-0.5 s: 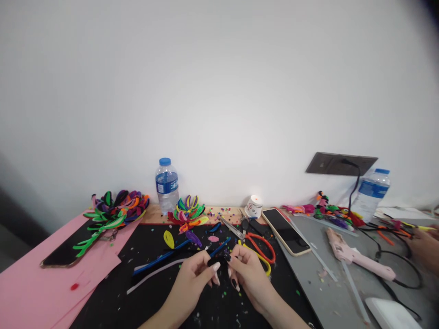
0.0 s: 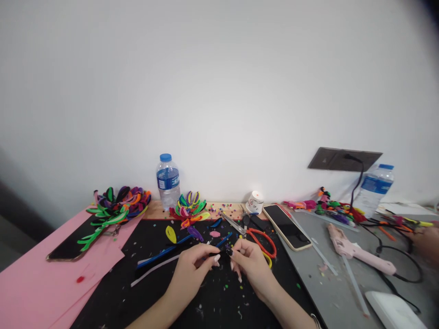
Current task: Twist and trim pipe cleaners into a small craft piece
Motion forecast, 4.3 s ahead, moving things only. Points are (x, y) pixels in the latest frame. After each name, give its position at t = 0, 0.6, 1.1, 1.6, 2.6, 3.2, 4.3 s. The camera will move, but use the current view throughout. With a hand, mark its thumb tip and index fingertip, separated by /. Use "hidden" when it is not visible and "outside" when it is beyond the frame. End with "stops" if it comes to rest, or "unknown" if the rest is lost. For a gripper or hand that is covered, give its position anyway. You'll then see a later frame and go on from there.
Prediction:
black pipe cleaner: (223, 256) (221, 255) (220, 257) (222, 258) (217, 281) (217, 280) (223, 271)
left hand: (217, 256)/(220, 255) (220, 258)/(220, 256) (216, 250)/(217, 270) (218, 251)/(218, 268) (225, 265)/(232, 292) (228, 269)/(223, 289) (221, 277)/(218, 299)
right hand: (229, 248)/(233, 257) (230, 248)/(235, 257) (229, 251)/(234, 260) (228, 251)/(233, 261) (224, 265)/(231, 267) (226, 256)/(227, 263) (227, 267)/(236, 276)

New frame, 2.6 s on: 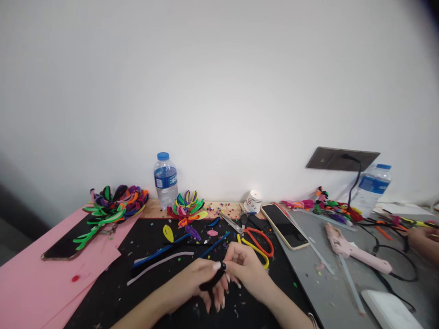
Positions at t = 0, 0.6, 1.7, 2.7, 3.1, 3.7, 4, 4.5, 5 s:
black pipe cleaner: (213, 280) (214, 279) (220, 270) (207, 289) (223, 269) (221, 272) (208, 284) (222, 267) (222, 267)
left hand: (222, 264)/(228, 291) (225, 268)/(220, 287) (218, 276)/(214, 298) (223, 267)/(222, 288) (218, 273)/(215, 294) (222, 264)/(220, 292) (222, 265)/(222, 283) (217, 270)/(215, 291) (211, 273)/(214, 284)
right hand: (221, 264)/(228, 266) (223, 255)/(223, 261) (224, 266)/(233, 275) (223, 259)/(227, 272) (222, 254)/(227, 277) (220, 257)/(227, 271) (221, 260)/(229, 274) (223, 253)/(228, 274) (223, 263)/(230, 272)

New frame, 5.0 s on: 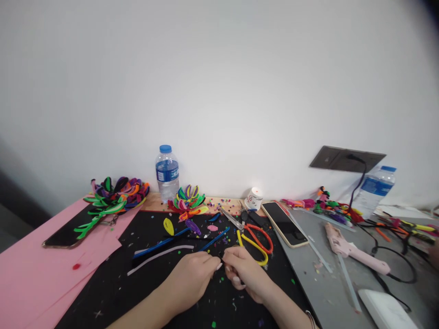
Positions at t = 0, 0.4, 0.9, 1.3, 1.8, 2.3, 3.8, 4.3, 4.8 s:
black pipe cleaner: (222, 261) (222, 261) (218, 268) (206, 250) (206, 240) (201, 240) (197, 246) (194, 239) (191, 236)
scissors with red and yellow handles: (247, 231) (247, 231) (247, 231) (245, 232) (245, 233) (232, 245) (231, 252) stops
left hand: (211, 267)/(213, 278) (211, 269)/(212, 282) (224, 260)/(223, 279) (211, 238)/(216, 244) (207, 234)/(210, 240) (199, 231)/(203, 242) (204, 234)/(204, 246) (201, 236)/(204, 234) (202, 233)/(200, 242)
right hand: (223, 258)/(230, 267) (222, 256)/(229, 264) (225, 253)/(231, 268) (252, 237)/(251, 224) (253, 246)/(250, 235) (231, 258)/(239, 254) (227, 267)/(242, 263) (225, 263)/(240, 266) (225, 264)/(241, 265)

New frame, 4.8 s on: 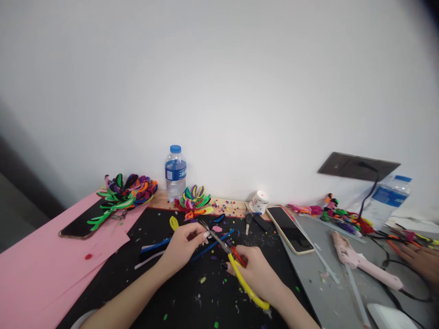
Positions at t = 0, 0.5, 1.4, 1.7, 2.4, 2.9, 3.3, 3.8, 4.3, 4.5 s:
black pipe cleaner: (196, 235) (198, 246) (197, 238) stops
left hand: (207, 233)/(205, 242) (204, 242)/(206, 238) (205, 234)/(208, 238) (205, 237)/(209, 238) (209, 237)/(207, 244) (208, 241)/(207, 243) (208, 236)/(210, 237) stops
right hand: (229, 265)/(245, 268) (232, 272)/(247, 268) (234, 264)/(242, 258) (230, 267)/(242, 266) (233, 271)/(245, 269) (235, 275)/(245, 266) (234, 268)/(244, 259) (231, 266)/(244, 261) (230, 264)/(240, 253) (231, 263)/(240, 250)

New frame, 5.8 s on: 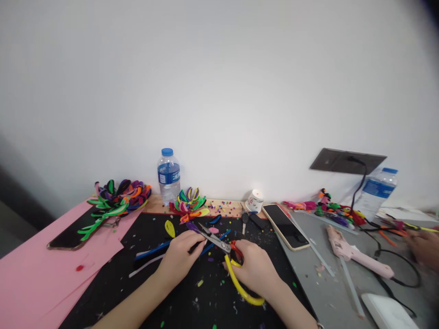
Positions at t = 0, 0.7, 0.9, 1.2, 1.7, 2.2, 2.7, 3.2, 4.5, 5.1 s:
black pipe cleaner: (195, 246) (196, 243) (195, 243) (201, 235) (202, 237) (201, 238) (201, 237) (199, 240) (194, 246) (193, 246)
scissors with red and yellow handles: (230, 251) (236, 245) (240, 241) (238, 240) (236, 244) (235, 243) (232, 246) (229, 250) (228, 249) (227, 247)
left hand: (204, 241)/(208, 242) (202, 239)/(206, 240) (204, 238)/(205, 241) (200, 231)/(206, 241) (204, 233)/(209, 232) (203, 231)/(206, 236) (202, 232)/(204, 236) (203, 233)/(201, 240) stops
right hand: (231, 263)/(238, 259) (237, 251)/(243, 258) (237, 244)/(244, 253) (236, 246)/(245, 254) (232, 252)/(243, 255) (231, 254)/(238, 247) (229, 255)/(239, 255) (226, 260)/(234, 255) (225, 261)/(233, 255) (224, 262)/(231, 252)

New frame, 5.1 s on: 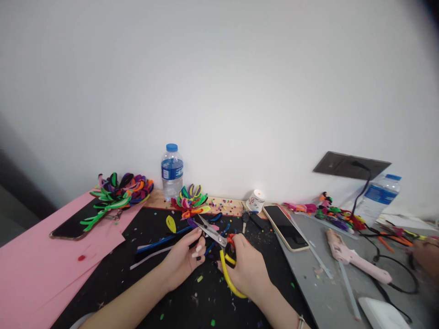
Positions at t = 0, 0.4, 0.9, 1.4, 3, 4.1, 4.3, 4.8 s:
black pipe cleaner: (195, 242) (194, 242) (195, 243) (200, 246) (204, 239) (204, 240) (206, 243) (210, 249)
scissors with red and yellow handles: (227, 245) (227, 245) (228, 245) (241, 236) (247, 233) stops
left hand: (203, 231)/(200, 237) (202, 230)/(198, 239) (203, 232)/(201, 238) (207, 232)/(210, 237) (211, 236)/(215, 232) (212, 237)/(215, 230) (212, 239)/(215, 228) (216, 247)/(216, 230)
right hand: (224, 260)/(232, 250) (224, 260)/(232, 251) (228, 256)/(234, 252) (243, 243)/(245, 243) unknown

